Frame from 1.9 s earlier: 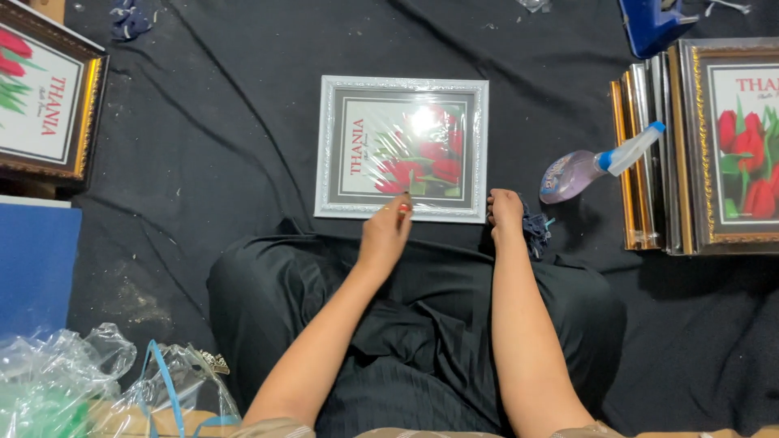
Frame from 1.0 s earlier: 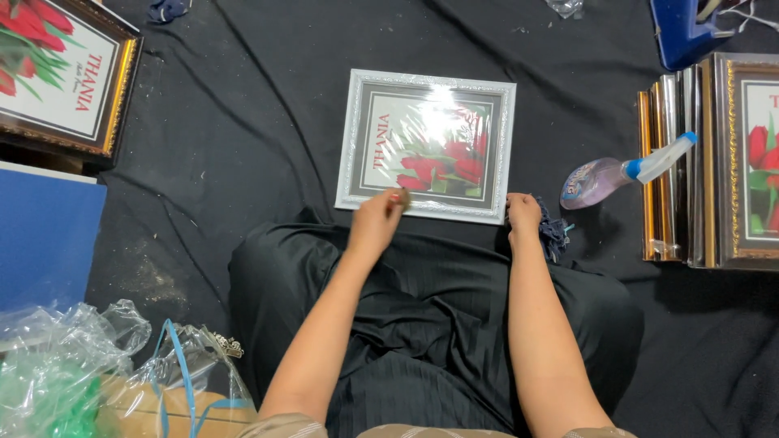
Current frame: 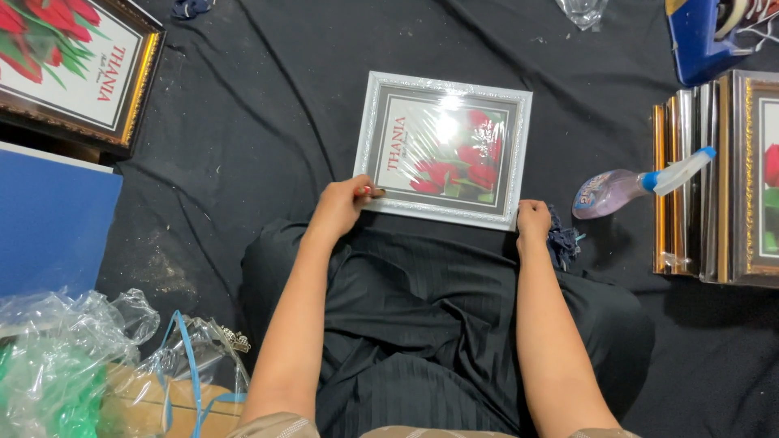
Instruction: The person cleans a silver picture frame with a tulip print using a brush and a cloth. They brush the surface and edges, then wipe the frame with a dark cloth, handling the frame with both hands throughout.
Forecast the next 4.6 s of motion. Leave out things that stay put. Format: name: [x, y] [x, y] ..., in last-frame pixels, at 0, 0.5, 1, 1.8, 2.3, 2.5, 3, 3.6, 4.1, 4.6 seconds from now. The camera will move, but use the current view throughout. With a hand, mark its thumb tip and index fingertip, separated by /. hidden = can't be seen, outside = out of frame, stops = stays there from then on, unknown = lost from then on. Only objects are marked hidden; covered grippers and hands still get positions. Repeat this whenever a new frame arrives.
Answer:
wooden paintbrush with red tip: [369, 191] [354, 196] [447, 220] [505, 218] [534, 226] [464, 211] [346, 161] [359, 122] [361, 116] [366, 61]
left hand: [370, 199]/[375, 193] [350, 199]/[355, 196] [437, 222]/[452, 216] [498, 220]/[512, 215] [529, 230]/[543, 221] [466, 214]/[473, 208] [352, 169]/[353, 164] [361, 127]/[360, 124] [366, 124]/[362, 118] [371, 67]/[369, 74]
right hand: [524, 205]/[520, 204] [525, 207]/[520, 205] [524, 206]/[519, 205] [541, 201]/[529, 203] [554, 204]/[534, 205] [550, 199]/[527, 203] [534, 195]/[521, 200] [527, 202]/[521, 202] stops

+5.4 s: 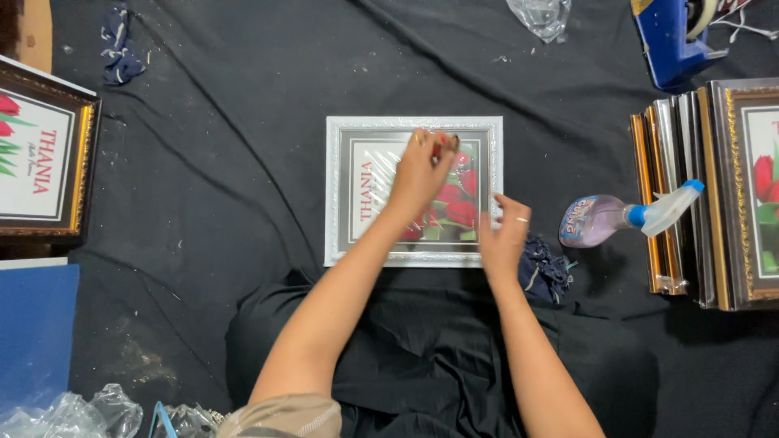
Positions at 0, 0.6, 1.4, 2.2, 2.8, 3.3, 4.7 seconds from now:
wooden paintbrush with red tip: [443, 144] [380, 118] [447, 94] [527, 102] [540, 180] [533, 130] [479, 253]
left hand: [454, 154]/[449, 148] [339, 206]/[314, 178] [339, 206]/[329, 182] [341, 202]/[327, 181] [343, 204]/[328, 181] [344, 203]/[328, 181] [306, 228]/[302, 225]
right hand: [487, 216]/[497, 197] [361, 124]/[377, 119] [444, 110]/[457, 103] [516, 111]/[532, 105] [518, 187]/[539, 196] [511, 136]/[530, 142] [465, 262]/[473, 268]

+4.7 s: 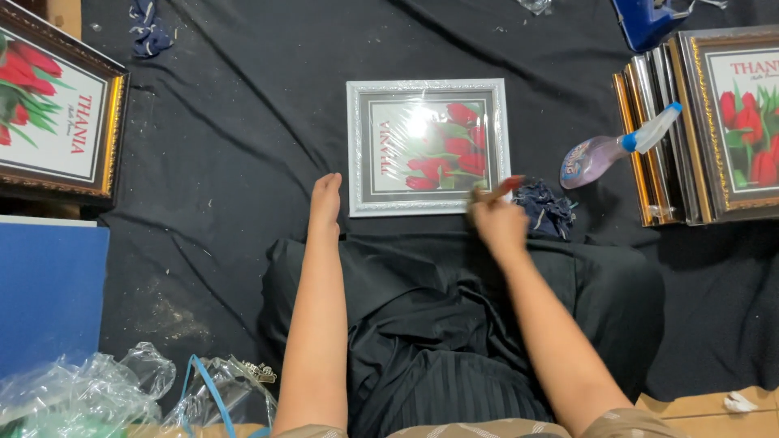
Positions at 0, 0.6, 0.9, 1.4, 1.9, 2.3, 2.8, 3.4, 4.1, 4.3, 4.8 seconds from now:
wooden paintbrush with red tip: [493, 195] [514, 182] [377, 177] [513, 135] [373, 114] [502, 81] [364, 72] [390, 79] [504, 98] [511, 151] [383, 77]
left hand: [339, 172]/[331, 176] [343, 168]/[336, 171] [341, 166]/[335, 171] [353, 161]/[344, 164] [358, 165]/[343, 164] [368, 166]/[350, 162] [362, 166]/[347, 161] [358, 167]/[347, 162] [359, 167]/[348, 161] [361, 167]/[349, 161] [341, 153]/[347, 160]
right hand: [481, 203]/[487, 210] [513, 189]/[522, 189] [373, 190]/[379, 182] [510, 148]/[521, 148] [358, 121]/[362, 118] [501, 93]/[517, 81] [351, 81]/[354, 65] [389, 94]/[379, 83] [498, 112]/[510, 102] [502, 170]/[520, 165] [372, 86]/[376, 74]

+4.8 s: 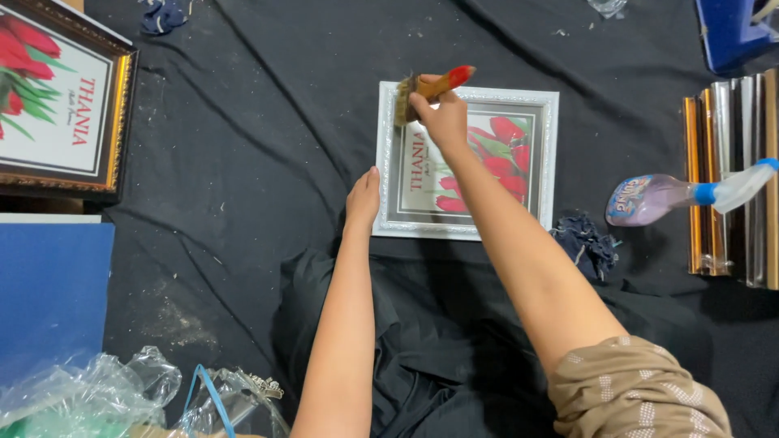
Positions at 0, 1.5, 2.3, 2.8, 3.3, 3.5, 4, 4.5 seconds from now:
wooden paintbrush with red tip: [430, 90] [591, 167] [597, 192] stops
spray bottle with blue nozzle: [680, 195] [680, 195] [678, 200] [587, 236] [508, 229] [488, 253] [531, 266] [672, 210]
left hand: [371, 168]/[375, 171] [382, 178]/[374, 182] [377, 199]/[364, 189] [384, 211]/[381, 202] [394, 209]/[377, 203] stops
right hand: [414, 96]/[419, 81] [585, 179]/[576, 160] [691, 180]/[751, 177] [584, 190]/[595, 180] [497, 189]/[498, 199] [466, 208]/[470, 213] [510, 217]/[521, 226] [698, 177]/[727, 178]

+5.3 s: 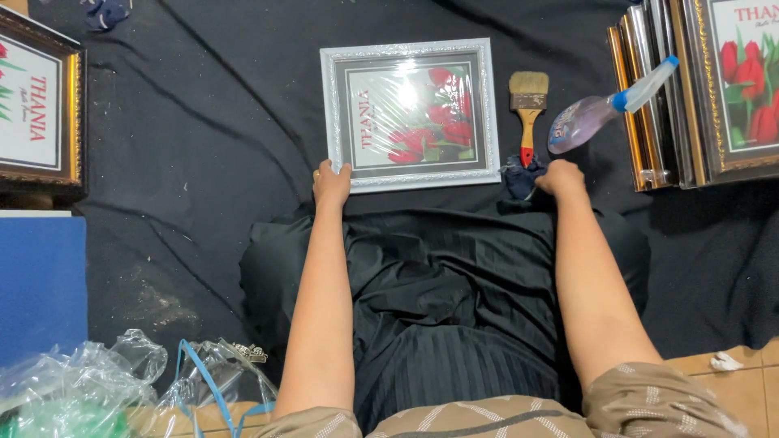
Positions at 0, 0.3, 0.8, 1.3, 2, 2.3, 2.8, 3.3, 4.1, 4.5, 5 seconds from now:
dark navy wiping cloth: [527, 180] [569, 171] [445, 176] [419, 161] [377, 150] [461, 142] [451, 150] [358, 159] [359, 159] [467, 140] [351, 138]
left hand: [347, 166]/[329, 164] [348, 161]/[329, 158] [413, 165]/[413, 164] [375, 157]/[384, 159] [336, 148]/[331, 155] [335, 148]/[331, 155] [335, 148]/[333, 157] [315, 147]/[319, 153] [305, 150]/[317, 157] [310, 147]/[317, 156] [314, 147]/[320, 156]
right hand: [538, 178]/[556, 170] [578, 160]/[595, 151] [448, 178]/[453, 163] [430, 177]/[423, 150] [377, 168]/[361, 159] [450, 161]/[444, 146] [451, 167]/[438, 158] [357, 181]/[337, 166] [354, 177]/[339, 166] [466, 162]/[458, 149] [351, 150]/[335, 143]

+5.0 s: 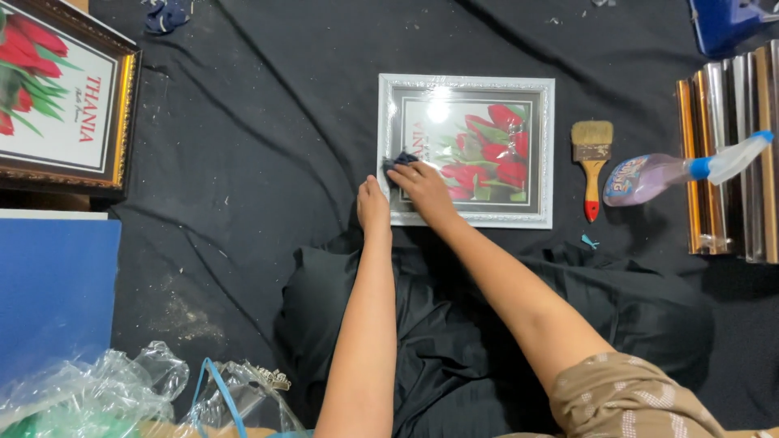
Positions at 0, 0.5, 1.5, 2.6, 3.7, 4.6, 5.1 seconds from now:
dark navy wiping cloth: [400, 164] [497, 139] [407, 120] [514, 97] [406, 86] [408, 78] [405, 179]
left hand: [368, 174]/[369, 181] [379, 161]/[362, 140] [384, 154]/[364, 139] [388, 150]/[366, 136] [388, 151]/[365, 137] [382, 149]/[364, 136] [381, 153]/[365, 136]
right hand: [403, 180]/[388, 171] [479, 167]/[479, 157] [414, 154]/[393, 133] [506, 119]/[500, 106] [418, 123]/[396, 101] [404, 108]/[393, 90] [411, 204]/[395, 199]

